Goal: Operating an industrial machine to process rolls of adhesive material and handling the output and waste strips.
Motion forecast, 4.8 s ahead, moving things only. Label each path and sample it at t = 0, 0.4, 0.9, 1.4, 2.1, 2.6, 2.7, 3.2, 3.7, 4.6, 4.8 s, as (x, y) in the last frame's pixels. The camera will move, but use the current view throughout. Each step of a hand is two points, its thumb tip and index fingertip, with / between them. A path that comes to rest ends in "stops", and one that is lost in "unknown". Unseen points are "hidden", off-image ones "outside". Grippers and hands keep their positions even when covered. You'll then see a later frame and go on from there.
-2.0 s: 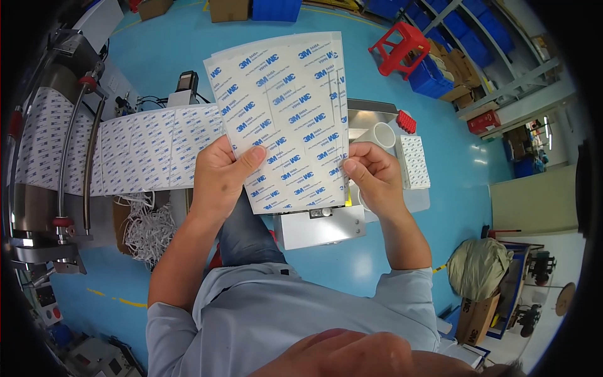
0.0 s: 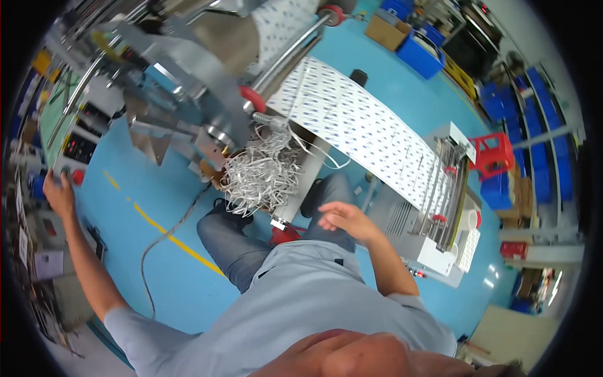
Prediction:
tangle of white waste strips: (261, 174) (261, 174) (281, 175) (278, 177) (236, 159) (236, 158) (237, 158) (237, 161) (202, 146) (203, 129) (204, 132)
left hand: (62, 169)/(51, 166) (248, 177)/(238, 161) (288, 141)/(287, 141) (273, 131)/(278, 138) (206, 142)/(210, 143) (210, 140)/(212, 136) (210, 141)/(212, 138) (208, 145)/(211, 143) (167, 151)/(169, 151) (233, 102)/(236, 103) (227, 100)/(232, 108)
right hand: (330, 217)/(323, 210) (319, 199)/(316, 194) (329, 186)/(332, 166) (334, 173)/(326, 166) (234, 184)/(229, 176) (303, 171)/(293, 157) (307, 162)/(294, 151) (300, 151)/(293, 144) (215, 111)/(217, 102) (230, 137)/(231, 125) (265, 152)/(267, 138)

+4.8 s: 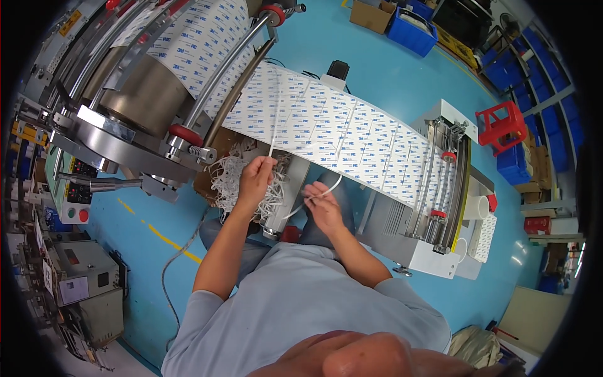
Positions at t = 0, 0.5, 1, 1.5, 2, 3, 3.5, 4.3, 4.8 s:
tangle of white waste strips: (245, 185) (252, 188) (207, 170) (208, 174) (205, 171) (178, 155) (178, 157) (173, 155) (148, 144)
left hand: (270, 159)/(276, 164) (252, 163)/(258, 166) (175, 180)/(179, 183) (169, 173)/(176, 171) (231, 130)/(235, 132) (147, 158)/(151, 160) (143, 152)/(147, 147) (155, 145)/(161, 148) (118, 156)/(122, 161)
right hand: (315, 200)/(314, 184) (318, 178)/(307, 177) (210, 193)/(219, 181) (247, 192)/(247, 171) (248, 193)/(249, 179) (219, 163)/(219, 154) (229, 161)/(229, 150) (227, 142)/(223, 137) (183, 126)/(181, 127)

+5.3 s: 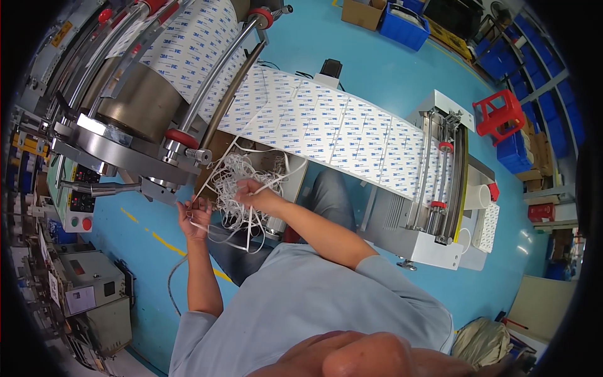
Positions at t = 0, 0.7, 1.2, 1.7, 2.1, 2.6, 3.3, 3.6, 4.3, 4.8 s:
tangle of white waste strips: (240, 191) (241, 194) (228, 191) (213, 178) (207, 179) (206, 179) (179, 165) (176, 164) (181, 164) (184, 165)
left hand: (179, 202)/(188, 201) (205, 197)/(208, 193) (229, 169)/(230, 174) (191, 172)/(195, 173) (194, 177)/(203, 180) (181, 174)/(187, 171) (166, 156)/(172, 158) (152, 164)/(157, 166) (157, 166)/(160, 168) (145, 168)/(148, 169)
right hand: (237, 196)/(237, 183) (243, 181)/(242, 185) (219, 191)/(215, 181) (246, 168)/(242, 157) (207, 171)/(211, 147) (217, 157)/(216, 155) (177, 163)/(179, 148) (177, 166)/(175, 153) (196, 163)/(199, 157) (216, 162)/(218, 156)

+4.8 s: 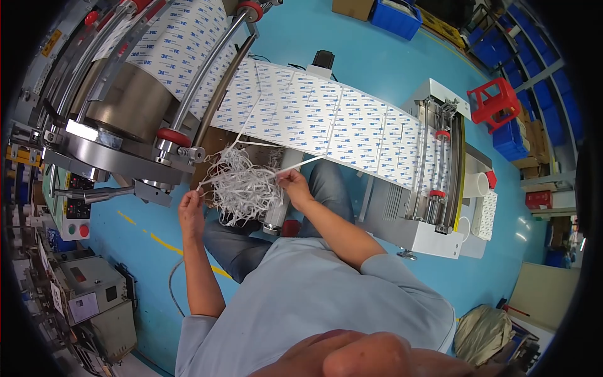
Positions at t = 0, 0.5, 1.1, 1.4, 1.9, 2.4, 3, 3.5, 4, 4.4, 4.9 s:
tangle of white waste strips: (242, 187) (204, 175) (207, 175) (205, 175) (202, 179) (180, 165) (170, 158) (173, 161) (166, 165) (145, 154) (138, 151)
left hand: (194, 194)/(198, 194) (156, 195)/(159, 193) (165, 195)/(160, 193) (163, 202)/(165, 201) (153, 207)/(156, 211) (141, 203)/(143, 209) (169, 178)/(168, 162) (169, 181)/(167, 182) (155, 192)/(156, 183) (115, 184)/(118, 170) (155, 128)/(157, 134)
right hand: (277, 181)/(278, 174) (215, 180)/(217, 175) (239, 167)/(238, 154) (228, 173)/(226, 150) (199, 164)/(200, 149) (153, 163)/(150, 164) (157, 164)/(158, 160) (178, 173)/(179, 165) (173, 138)/(167, 141) (134, 170)/(134, 175) (160, 169)/(162, 164)

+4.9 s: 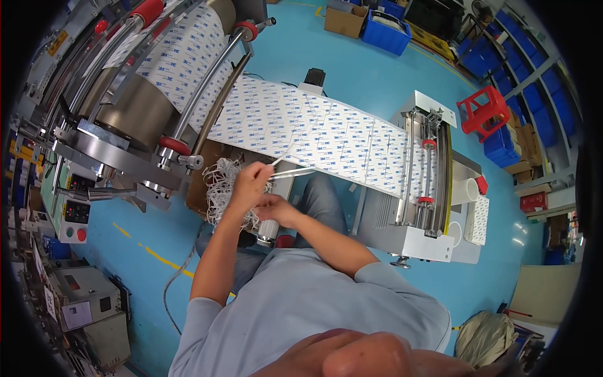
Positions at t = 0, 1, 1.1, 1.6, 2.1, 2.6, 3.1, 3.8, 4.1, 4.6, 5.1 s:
tangle of white waste strips: (232, 190) (243, 189) (236, 185) (204, 176) (201, 180) (201, 179) (186, 174) (171, 175) (173, 172) (174, 171) (160, 164)
left hand: (271, 169)/(268, 176) (197, 195)/(205, 199) (184, 196)/(192, 200) (143, 198)/(147, 203) (138, 201)/(140, 202) (157, 187)/(164, 183) (146, 202)/(149, 207) (134, 207)/(138, 205) (165, 179)/(159, 170) (175, 151)/(177, 153) (144, 156)/(149, 159)
right hand: (257, 212)/(255, 205) (301, 192)/(296, 177) (284, 190)/(280, 174) (275, 194)/(260, 169) (276, 210)/(260, 186) (271, 191)/(265, 172) (239, 176)/(235, 154) (179, 163)/(175, 159) (188, 162)/(187, 156) (198, 172)/(196, 159) (189, 160)/(189, 152)

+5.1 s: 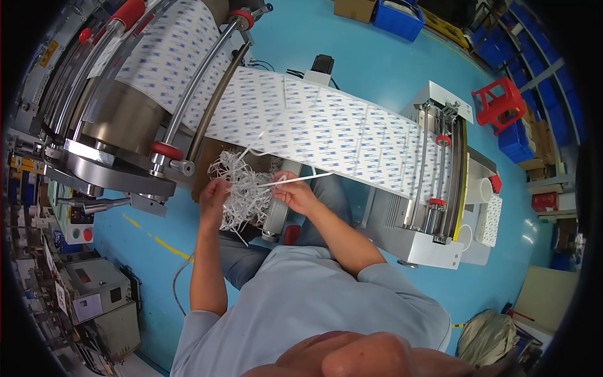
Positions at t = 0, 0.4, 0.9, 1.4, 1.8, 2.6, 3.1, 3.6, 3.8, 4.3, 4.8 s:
tangle of white waste strips: (243, 191) (223, 185) (221, 185) (223, 185) (212, 182) (186, 176) (184, 176) (182, 175) (170, 169) (159, 167) (147, 161)
left hand: (222, 182)/(228, 186) (179, 190)/(185, 194) (180, 193)/(183, 195) (184, 199)/(185, 198) (174, 200)/(175, 201) (132, 206)/(134, 201) (141, 197)/(145, 195) (143, 204)/(144, 206) (122, 202)/(125, 201) (105, 207)/(110, 203) (119, 194)/(120, 192)
right hand: (281, 186)/(278, 176) (264, 196)/(261, 189) (282, 181)/(280, 177) (273, 185)/(273, 184) (265, 184)/(264, 183) (240, 170)/(237, 173) (241, 172)/(245, 174) (246, 162)/(244, 170) (228, 161)/(226, 163) (186, 163)/(185, 145) (191, 161)/(192, 140)

